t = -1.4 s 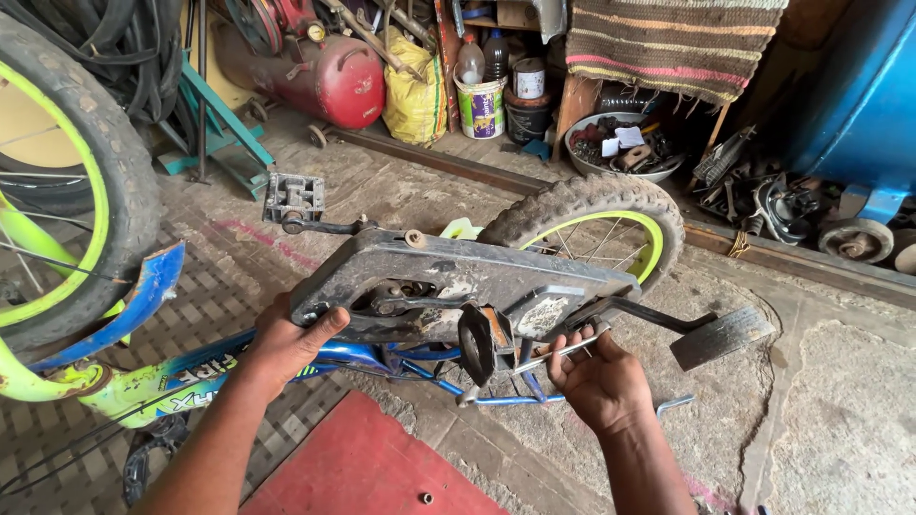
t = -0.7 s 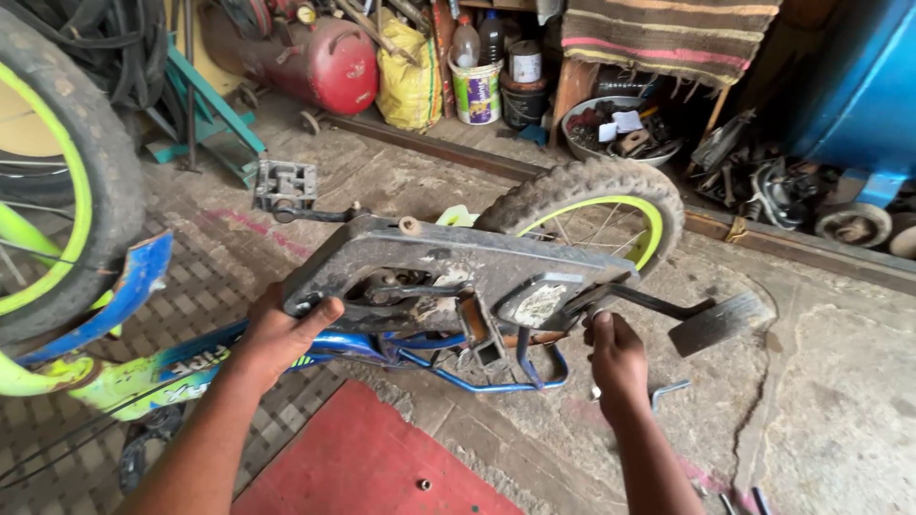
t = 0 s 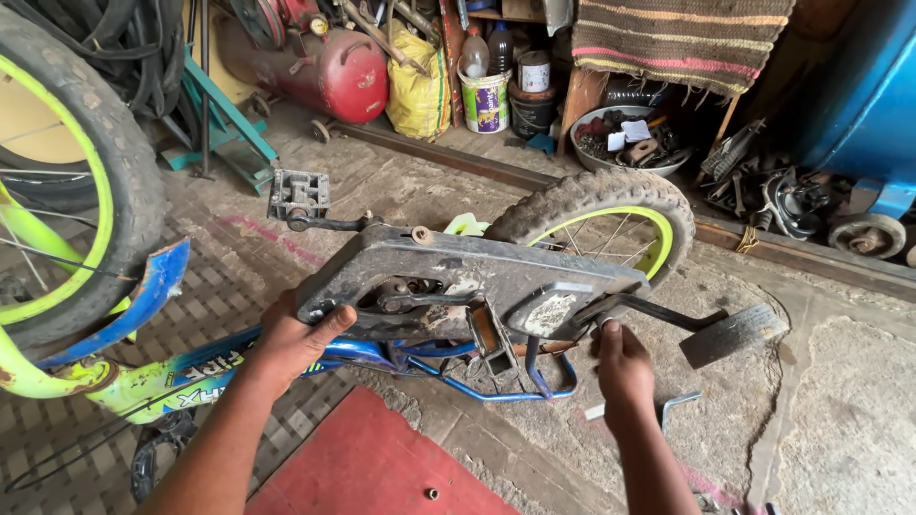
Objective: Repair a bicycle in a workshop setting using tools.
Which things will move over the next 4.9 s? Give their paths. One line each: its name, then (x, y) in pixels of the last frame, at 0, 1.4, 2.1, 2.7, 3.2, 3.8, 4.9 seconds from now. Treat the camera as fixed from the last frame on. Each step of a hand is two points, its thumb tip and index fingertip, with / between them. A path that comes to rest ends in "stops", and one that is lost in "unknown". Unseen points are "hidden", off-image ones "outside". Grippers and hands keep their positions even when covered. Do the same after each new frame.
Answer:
long ring wrench: (603, 375) (587, 384) (545, 374) (581, 379) (552, 377) (541, 374) (580, 404)
left hand: (357, 310)/(338, 301) (361, 313)/(341, 303) (360, 312)/(341, 300) (361, 311)/(340, 300) (360, 314)/(338, 301) (359, 318)/(338, 300) (579, 449)/(474, 345)

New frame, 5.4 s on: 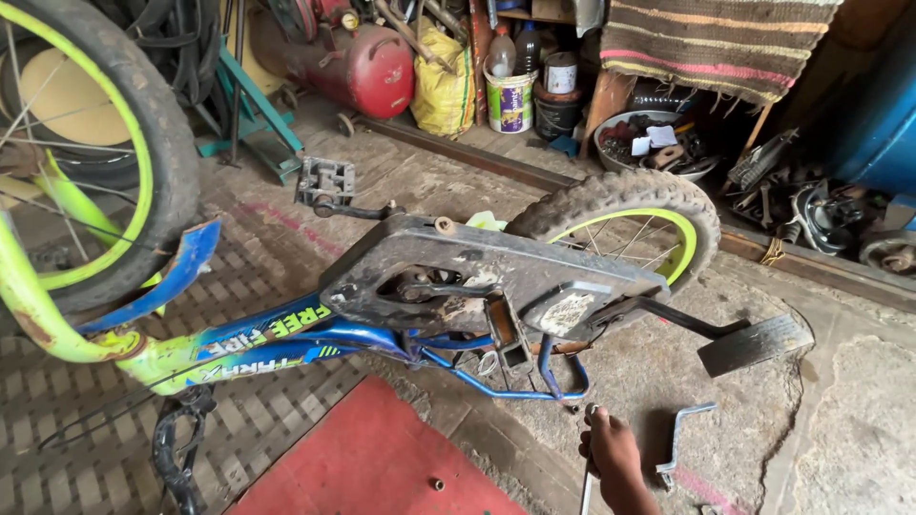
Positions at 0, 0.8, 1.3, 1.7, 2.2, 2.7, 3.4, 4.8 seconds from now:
long ring wrench: (588, 469) (554, 459) stops
training wheel with bracket: (751, 345) (751, 345) (751, 345) (751, 345) (760, 365) (707, 429) (685, 448) (685, 448)
square metal axle washer: hidden hidden hidden hidden hidden (613, 314) (618, 314) (577, 468)
right hand: (601, 412)/(584, 425) (608, 338)/(609, 333) (589, 331)/(597, 335) (628, 322)/(641, 323) (673, 323)/(660, 327) (645, 417)/(641, 417) (615, 316)/(630, 311) (631, 318)/(619, 328)

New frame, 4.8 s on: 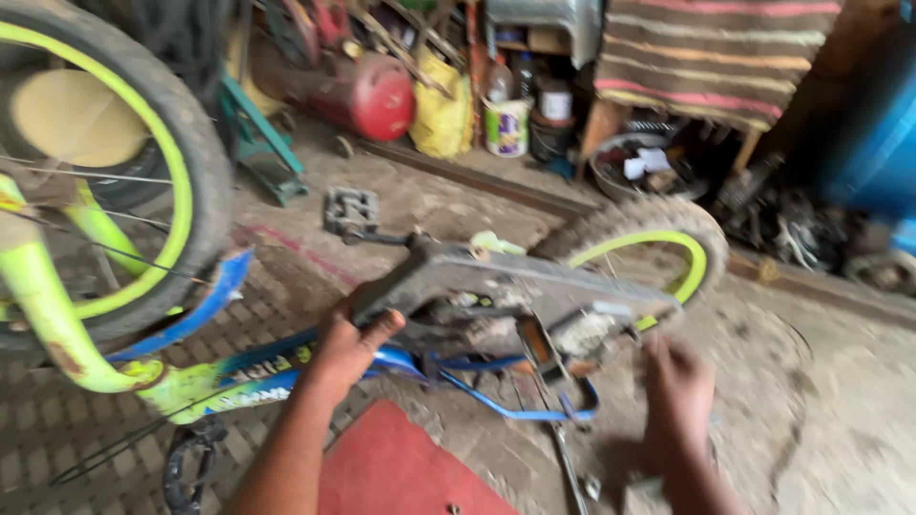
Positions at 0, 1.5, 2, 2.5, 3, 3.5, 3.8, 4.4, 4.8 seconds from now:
green and blue child's bicycle: (422, 336) (425, 337) (423, 336) (419, 336) (414, 337) (385, 334) (378, 319) (356, 312) (364, 312)
small open-ended wrench: hidden hidden hidden (883, 473) (773, 184) (525, 221) (520, 238) (488, 221) (531, 205)
left hand: (404, 317)/(387, 291) (395, 318)/(383, 295) (369, 314)/(361, 296) unknown
right hand: (652, 339)/(640, 348) outside outside (874, 480)/(873, 475) (804, 180)/(774, 188) (553, 236)/(531, 219) (544, 252)/(525, 235) (513, 231)/(510, 214) (534, 223)/(519, 235)

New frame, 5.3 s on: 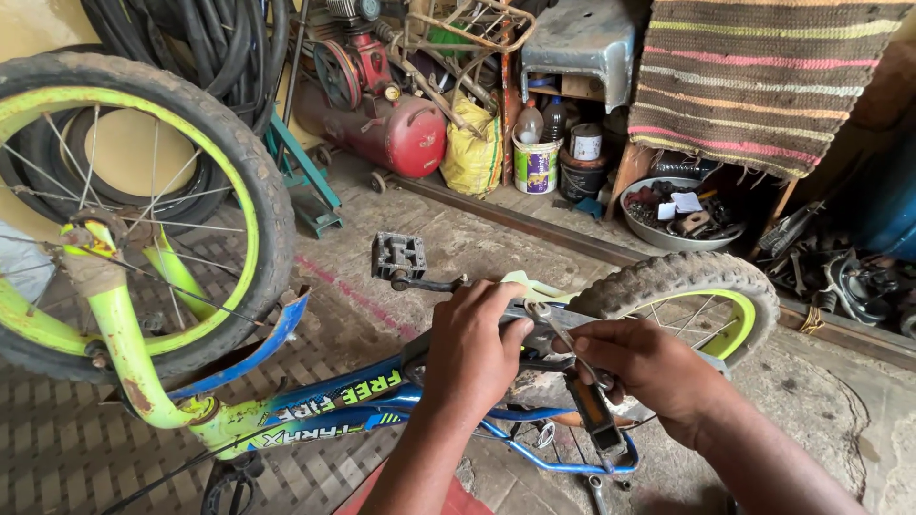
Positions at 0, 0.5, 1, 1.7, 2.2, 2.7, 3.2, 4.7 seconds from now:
small open-ended wrench: (563, 333) (563, 325) (548, 278) (577, 336) (569, 292) (559, 297) (578, 307) (574, 333)
left hand: (528, 325)/(521, 292) (531, 323)/(528, 295) (530, 321)/(524, 294) (529, 322)/(518, 317) (519, 315)/(519, 307) (519, 314)/(521, 303) (521, 312)/(514, 298) (519, 315)/(503, 295)
right hand: (578, 346)/(571, 365) (579, 332)/(576, 338) (549, 257)/(565, 235) (568, 354)/(565, 341) (592, 284)/(594, 269) (544, 311)/(539, 297) (599, 311)/(589, 303) (584, 366)/(569, 340)

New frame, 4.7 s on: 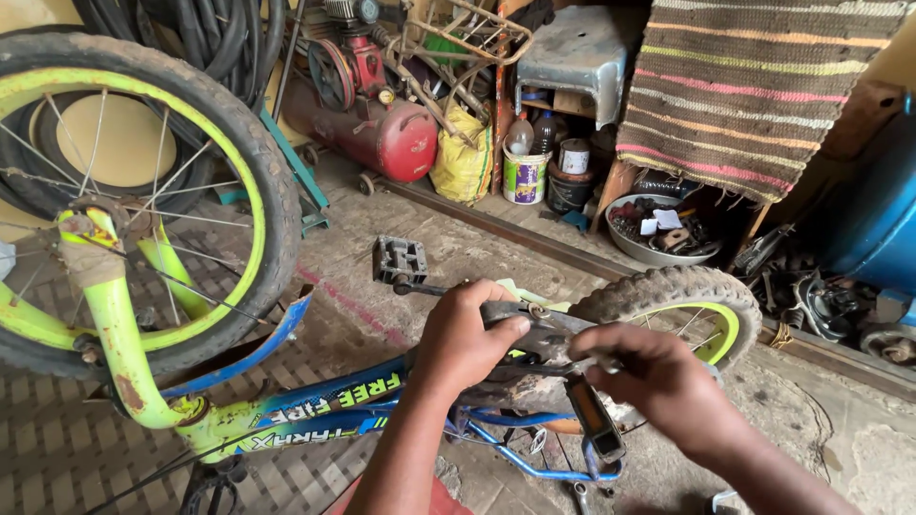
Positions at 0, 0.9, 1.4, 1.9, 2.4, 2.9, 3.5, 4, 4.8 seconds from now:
small open-ended wrench: (580, 343) (537, 319) (560, 284) (557, 324) (554, 276) (576, 320) (524, 280) (604, 266) (573, 308)
right hand: (588, 376)/(574, 350) (531, 338)/(527, 316) (576, 277)/(573, 256) (527, 333)/(523, 318) (565, 255)/(563, 242) (596, 339)/(587, 329) (526, 288)/(526, 280) (599, 268)/(587, 256) (555, 313)/(554, 301)

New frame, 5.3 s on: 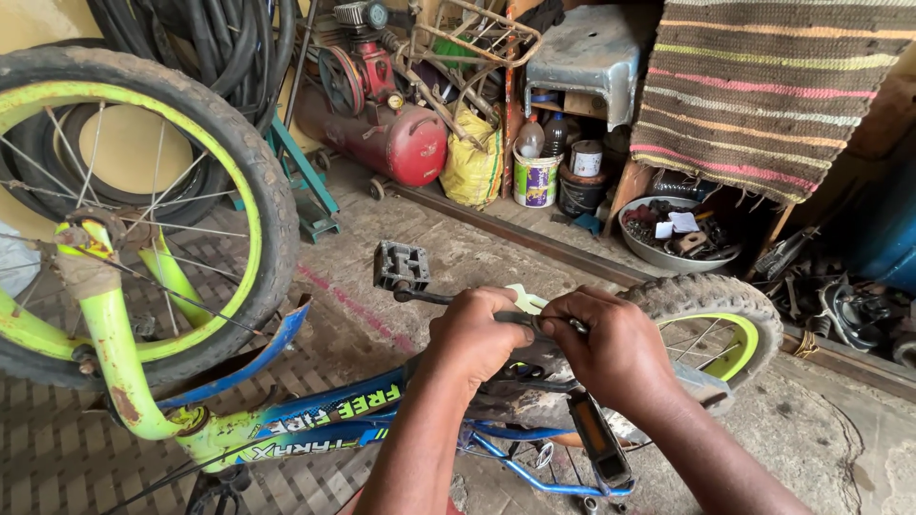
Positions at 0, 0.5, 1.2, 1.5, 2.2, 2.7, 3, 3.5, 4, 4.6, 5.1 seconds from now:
green and blue child's bicycle: (447, 392) (446, 393) (449, 393) (448, 391) (449, 392) (454, 388) (453, 388) (461, 401) (476, 406) (464, 406) (465, 405)
small open-ended wrench: (570, 323) (574, 322) (576, 323) (574, 323) (580, 323) (583, 326) (587, 323) (586, 324) (595, 326) (623, 316) (601, 330)
left hand: (531, 338)/(521, 307) (531, 338)/(521, 309) (536, 337)/(519, 302) (531, 338)/(519, 299) (534, 338)/(524, 310) (534, 338)/(532, 314) (532, 329)/(528, 302) (534, 286)/(500, 284) (533, 296)/(519, 302) (523, 319)/(524, 314) (525, 320)/(523, 313)
right hand: (550, 327)/(551, 319) (547, 327)/(552, 319) (551, 329)/(549, 314) (550, 326)/(552, 319) (554, 327)/(552, 312) (563, 322)/(557, 312) (557, 325)/(562, 317) (567, 323)/(568, 315) (575, 321)/(576, 316) (591, 319)/(586, 314) (569, 331)/(578, 327)

